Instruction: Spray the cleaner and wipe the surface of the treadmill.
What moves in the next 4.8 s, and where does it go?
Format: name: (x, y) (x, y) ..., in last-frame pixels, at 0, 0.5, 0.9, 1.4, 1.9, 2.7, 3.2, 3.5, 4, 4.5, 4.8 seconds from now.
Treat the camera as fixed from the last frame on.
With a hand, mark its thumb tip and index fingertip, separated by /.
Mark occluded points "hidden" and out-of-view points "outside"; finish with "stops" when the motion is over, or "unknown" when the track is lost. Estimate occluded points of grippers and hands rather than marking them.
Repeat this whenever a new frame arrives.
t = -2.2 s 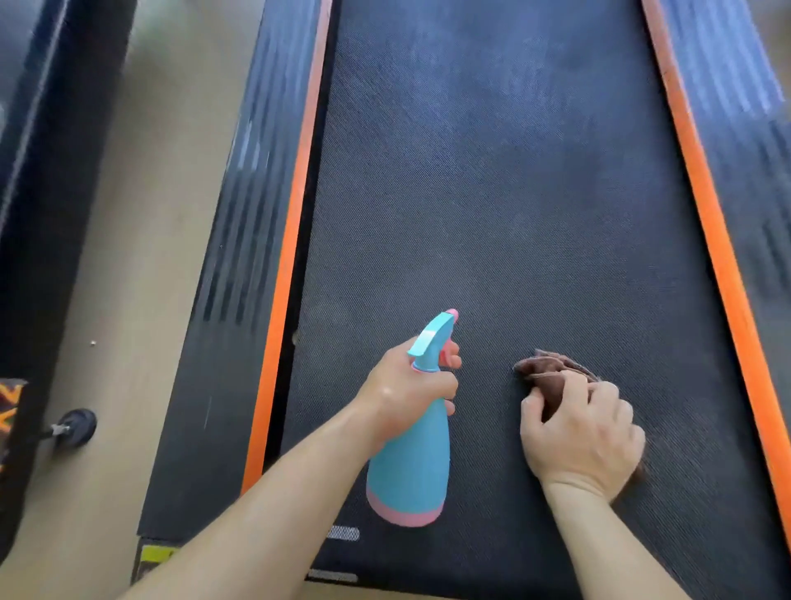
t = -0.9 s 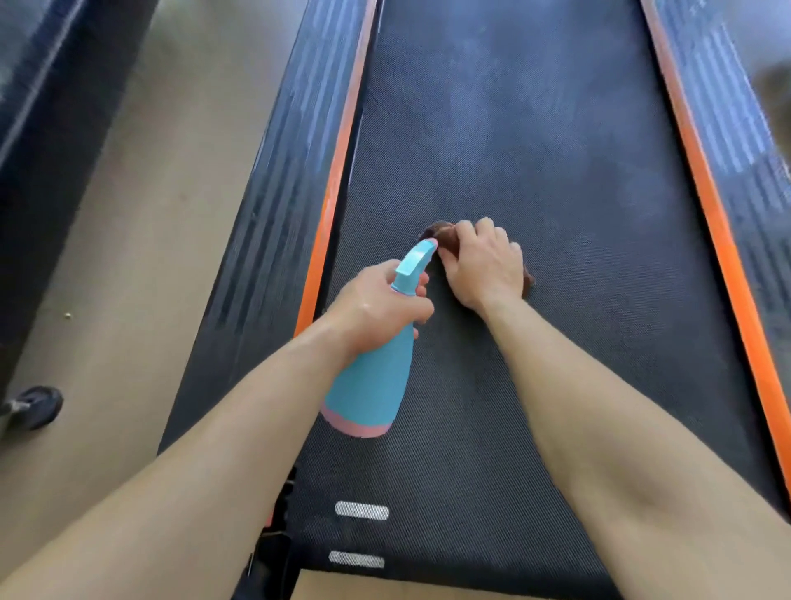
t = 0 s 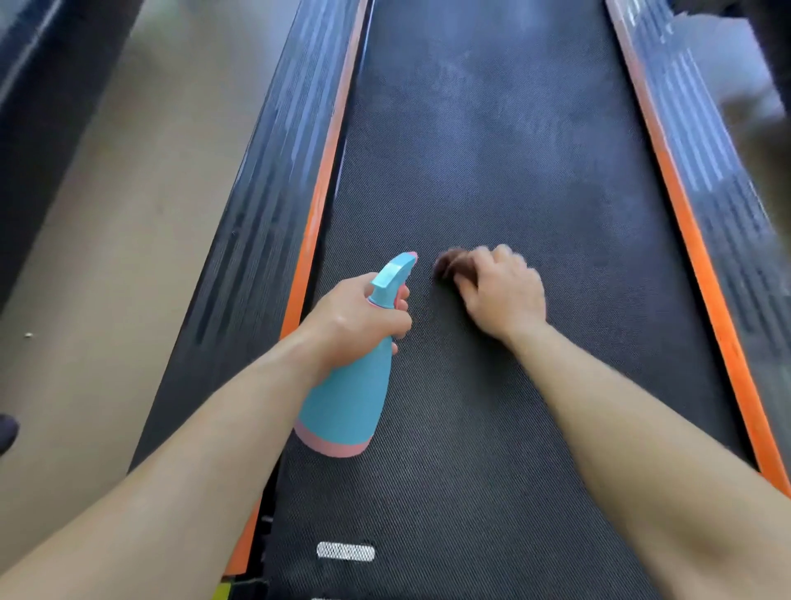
blue and pink spray bottle: (353, 367) (351, 361) (352, 366) (328, 446) (284, 474) (242, 351) (223, 338) (219, 339) (221, 340) (233, 342) (242, 348)
brown cleaning cloth: (478, 275) (472, 273) (450, 345) (458, 414) (434, 330) (364, 270) (354, 268) (360, 248) (360, 247) (362, 264) (360, 336)
left hand: (404, 326)/(412, 304) (394, 324)/(404, 303) (405, 333)/(414, 311) (375, 400)/(386, 375) (331, 414)/(337, 384) (278, 306)/(286, 273) (247, 290)/(254, 261) (244, 290)/(252, 259) (251, 290)/(259, 263) (264, 292)/(272, 269) (276, 303)/(289, 285)
right hand: (458, 274)/(474, 265) (449, 273)/(467, 264) (425, 350)/(441, 336) (434, 427)/(450, 413) (407, 329)/(427, 320) (337, 279)/(351, 262) (331, 281)/(342, 262) (331, 251)/(344, 235) (332, 248)/(344, 234) (334, 267)/(345, 250) (340, 353)/(350, 334)

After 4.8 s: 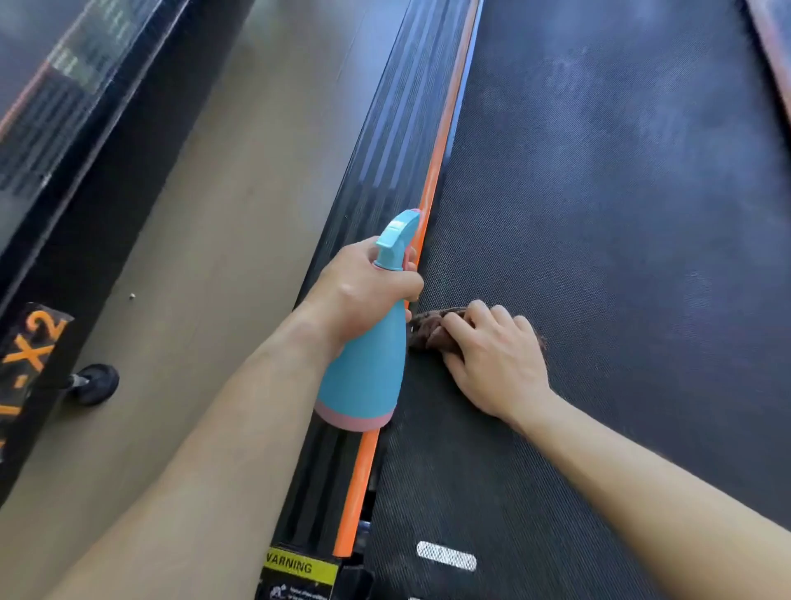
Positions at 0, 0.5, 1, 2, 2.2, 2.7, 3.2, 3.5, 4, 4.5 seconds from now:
blue and pink spray bottle: (372, 332) (396, 339) (370, 406) (360, 389) (359, 380) (382, 377) (419, 371) (438, 381) (458, 404) (492, 439)
brown cleaning cloth: (467, 334) (480, 400) (468, 453) (454, 383) (437, 464) (454, 417) (499, 390) (513, 461) (573, 490) (627, 491)
left hand: (417, 290)/(419, 273) (444, 309)/(450, 283) (420, 376)/(433, 337) (405, 357)/(427, 329) (406, 351)/(427, 321) (432, 352)/(444, 318) (472, 347)/(478, 319) (489, 360)/(499, 336) (521, 389)/(532, 354) (548, 424)/(579, 397)
right hand: (445, 349)/(455, 330) (456, 421)/(469, 400) (444, 472)/(457, 453) (424, 400)/(439, 381) (412, 485)/(424, 462) (419, 430)/(434, 407) (477, 399)/(494, 385) (491, 483)/(505, 461) (555, 511)/(566, 494) (613, 510)/(624, 494)

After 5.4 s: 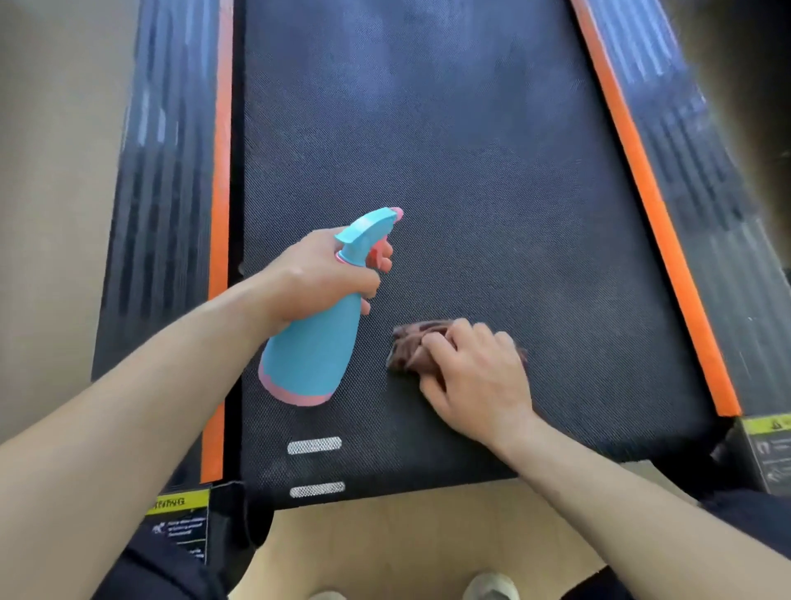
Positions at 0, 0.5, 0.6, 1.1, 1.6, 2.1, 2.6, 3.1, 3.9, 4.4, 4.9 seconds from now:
blue and pink spray bottle: (321, 318) (329, 307) (358, 304) (426, 309) (478, 278) (504, 270) (498, 287) (504, 294) (512, 283) (520, 283) (513, 281)
brown cleaning cloth: (446, 350) (447, 376) (463, 354) (525, 320) (549, 328) (572, 345) (599, 329) (626, 359) (628, 249) (654, 341) (657, 313)
left hand: (370, 288)/(390, 257) (377, 283)/(397, 256) (407, 283)/(422, 257) (478, 284)/(498, 263) (528, 258)/(553, 240) (564, 256)/(569, 237) (553, 272)/(572, 258) (558, 283)/(576, 269) (564, 273)/(589, 256) (579, 275)/(594, 259) (570, 272)/(586, 255)
right hand: (427, 373)/(440, 355) (431, 397)/(443, 381) (451, 369)/(463, 352) (508, 329)/(519, 311) (536, 335)/(549, 325) (559, 353)/(571, 346) (586, 335)/(602, 329) (610, 361)/(624, 361) (597, 239)/(634, 227) (628, 340)/(648, 337) (638, 311)/(656, 321)

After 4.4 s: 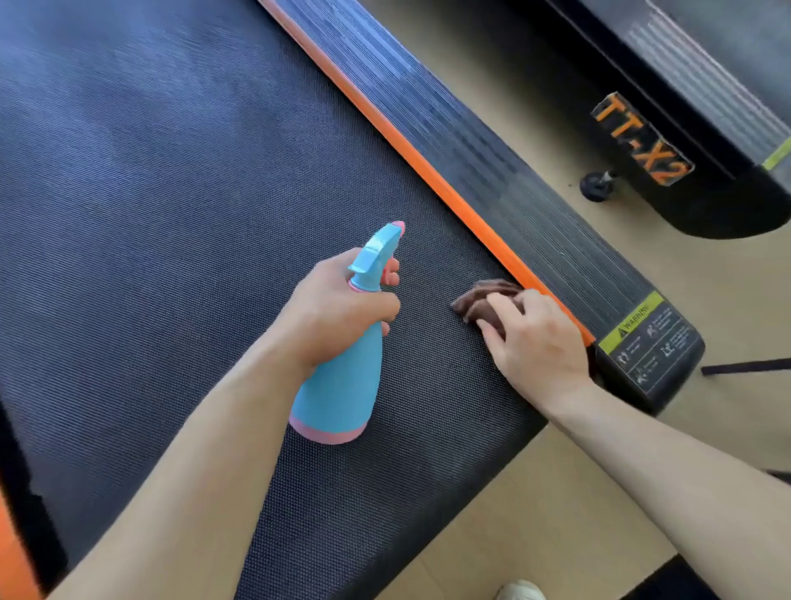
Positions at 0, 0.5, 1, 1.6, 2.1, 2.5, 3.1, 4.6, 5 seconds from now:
blue and pink spray bottle: (346, 345) (337, 348) (332, 349) (345, 352) (339, 349) (352, 351) (377, 361) (388, 399) (389, 511)
brown cleaning cloth: (504, 313) (494, 287) (436, 217) (439, 223) (459, 256) (523, 336) (507, 310) (473, 347) (460, 310)
left hand: (393, 310)/(403, 284) (382, 313)/(394, 284) (378, 317)/(388, 286) (394, 319)/(406, 285) (386, 317)/(397, 287) (399, 322)/(415, 289) (427, 332)/(442, 300) (438, 364)/(439, 321) (427, 458)/(424, 399)
right hand: (485, 323)/(499, 311) (479, 293)/(497, 294) (423, 215)/(434, 216) (424, 219)/(435, 221) (437, 260)/(450, 254) (507, 340)/(521, 334) (484, 309)/(501, 304) (455, 357)/(470, 342) (440, 319)/(453, 301)

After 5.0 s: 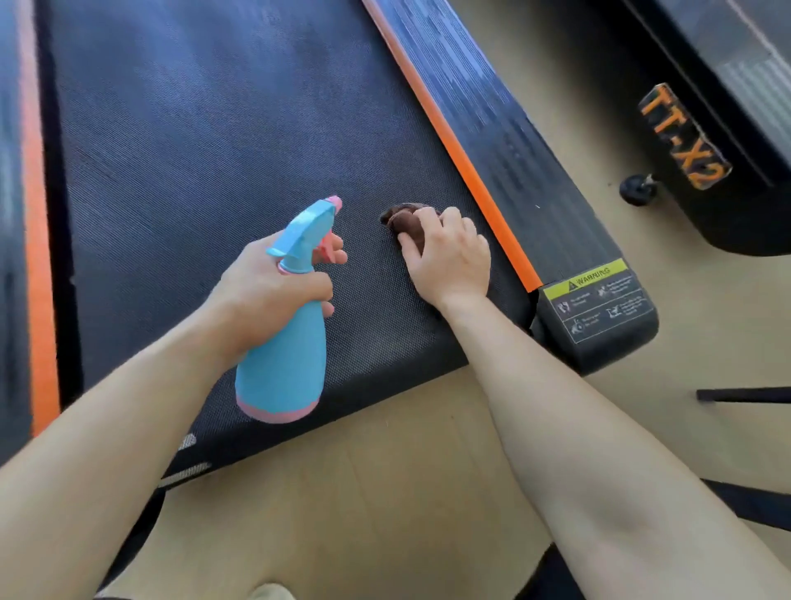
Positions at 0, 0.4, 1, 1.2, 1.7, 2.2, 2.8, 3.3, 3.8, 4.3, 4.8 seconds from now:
blue and pink spray bottle: (287, 323) (290, 364) (291, 360) (257, 377) (220, 434) (193, 468) outside outside outside outside outside
brown cleaning cloth: (425, 234) (457, 254) (473, 283) (359, 334) (462, 285) (307, 367) (310, 394) (306, 394) (139, 391) (143, 403) (120, 370)
left hand: (326, 291)/(344, 257) (336, 332)/(357, 290) (333, 331)/(352, 291) (302, 347)/(324, 301) (263, 396)/(290, 337) (231, 429)/(250, 372) (210, 587)/(210, 508) outside/(190, 557) outside/(92, 573) outside outside/(3, 501)
right hand: (404, 235)/(423, 227) (440, 255)/(458, 249) (453, 286)/(475, 287) (331, 342)/(347, 339) (437, 293)/(459, 289) (276, 386)/(297, 375) (294, 414)/(312, 396) (293, 411)/(309, 389) (97, 424)/(114, 391) (110, 434)/(122, 408) (67, 395)/(91, 369)

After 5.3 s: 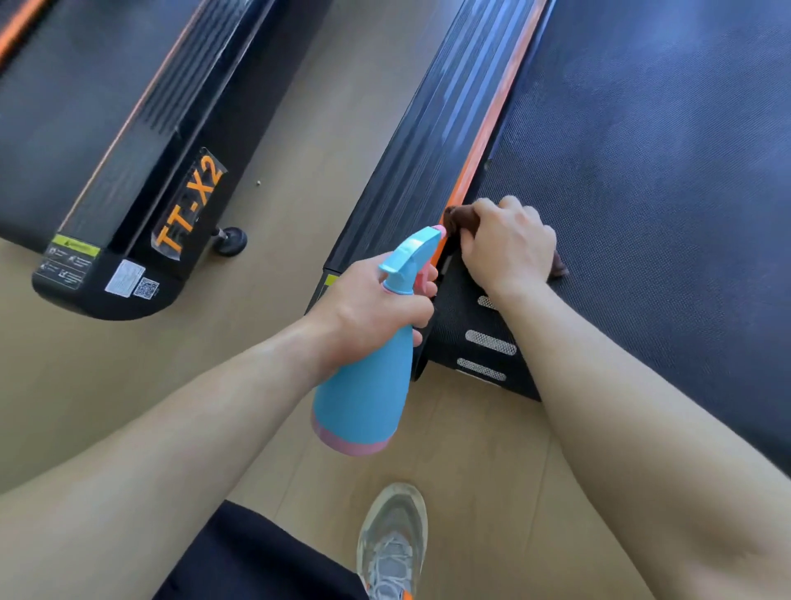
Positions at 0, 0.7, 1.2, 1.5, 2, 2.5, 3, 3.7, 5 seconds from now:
blue and pink spray bottle: (373, 350) (406, 332) (412, 354) (462, 374) (515, 420) (454, 374) (455, 385) (583, 481) (602, 493)
brown cleaning cloth: (497, 236) (522, 294) (539, 287) (716, 360) (667, 350) (638, 359) (639, 356) (772, 426) outside
left hand: (422, 314)/(439, 276) (455, 301)/(471, 270) (468, 326)/(488, 288) (518, 350)/(542, 320) (581, 398)/(611, 337) (504, 374)/(537, 337) (502, 392)/(539, 353) (633, 496)/(679, 468) (651, 508)/(704, 476)
right hand: (463, 226)/(478, 221) (487, 308)/(505, 296) (504, 290)/(521, 277) (687, 364)/(710, 358) (641, 352)/(667, 350) (619, 360)/(643, 363) (613, 353)/(642, 352) (746, 428)/(776, 422) outside

